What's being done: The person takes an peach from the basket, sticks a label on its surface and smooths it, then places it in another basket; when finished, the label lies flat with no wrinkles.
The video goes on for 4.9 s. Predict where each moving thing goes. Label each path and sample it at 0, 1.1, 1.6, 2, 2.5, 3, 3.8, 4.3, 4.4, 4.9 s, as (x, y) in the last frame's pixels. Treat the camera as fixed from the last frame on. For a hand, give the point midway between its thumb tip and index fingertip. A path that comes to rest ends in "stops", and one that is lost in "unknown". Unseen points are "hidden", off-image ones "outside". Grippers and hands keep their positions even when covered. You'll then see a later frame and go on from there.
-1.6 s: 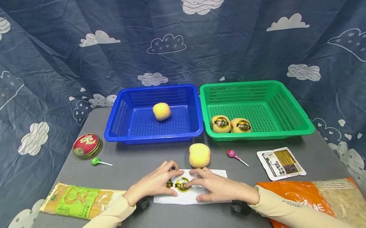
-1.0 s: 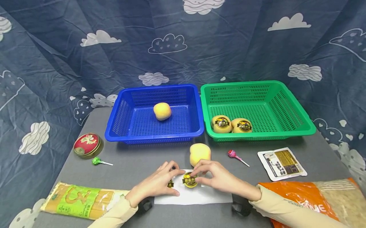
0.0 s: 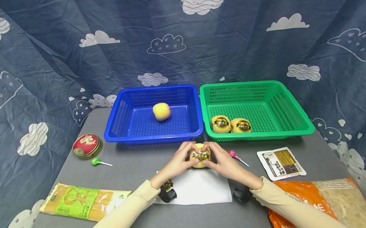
right hand: (207, 156) (206, 149) (205, 148) (207, 147) (206, 146) (208, 149) (203, 153) (208, 151) (208, 151) (204, 153)

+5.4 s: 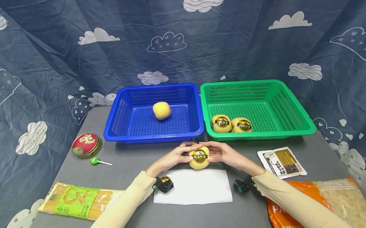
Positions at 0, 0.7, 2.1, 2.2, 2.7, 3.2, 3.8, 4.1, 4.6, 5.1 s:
yellow peach: (199, 157) (200, 158) (226, 101) (225, 102) (221, 107) (218, 108) stops
black and gold sticker: (200, 156) (201, 156) (228, 97) (228, 98) (224, 104) (220, 105) stops
left hand: (203, 151) (209, 155) (236, 98) (235, 99) (229, 103) (233, 89) (168, 121) (155, 136) (150, 130) (150, 130)
right hand: (208, 151) (219, 147) (268, 133) (268, 133) (268, 133) (268, 133) (254, 128) (229, 106) (180, 91) (164, 100)

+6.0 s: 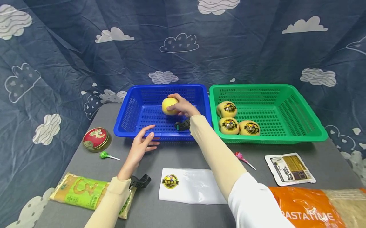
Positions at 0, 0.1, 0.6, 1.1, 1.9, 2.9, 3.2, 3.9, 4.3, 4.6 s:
yellow peach: (170, 106) (171, 102) (193, 105) (209, 148) (206, 157) stops
black and gold sticker: (170, 182) (170, 182) (170, 182) (170, 182) (170, 182) (170, 182) (171, 183) (174, 179) (180, 183) (181, 185)
left hand: (160, 129) (160, 129) (160, 130) (161, 130) (160, 130) (179, 179) (178, 182) (180, 178) (185, 179) (184, 184)
right hand: (173, 103) (174, 99) (196, 103) (210, 146) (207, 157) (198, 191) (207, 194) stops

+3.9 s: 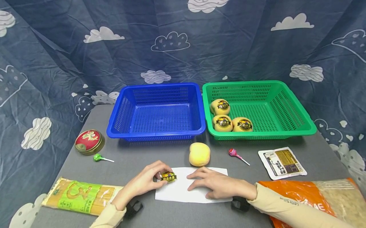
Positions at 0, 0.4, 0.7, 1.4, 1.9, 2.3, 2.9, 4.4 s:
black and gold sticker: (168, 177) (174, 181) (176, 184) (188, 160) (201, 153) stops
left hand: (175, 176) (180, 178) (179, 183) (193, 159) (206, 151) (207, 156) (204, 152) (204, 149)

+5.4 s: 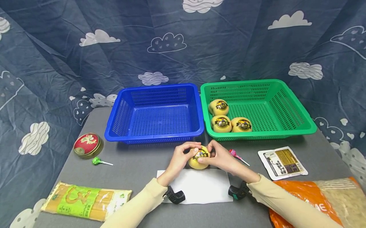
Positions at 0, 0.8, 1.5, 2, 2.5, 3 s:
yellow peach: (198, 158) (197, 157) (197, 157) (197, 157) (198, 158) (226, 141)
black and gold sticker: (201, 156) (197, 155) (197, 155) (198, 155) (198, 155) (224, 138)
left hand: (204, 147) (204, 153) (203, 152) (203, 151) (209, 155) (236, 138)
right hand: (209, 154) (212, 153) (211, 151) (211, 156) (221, 152) (269, 133)

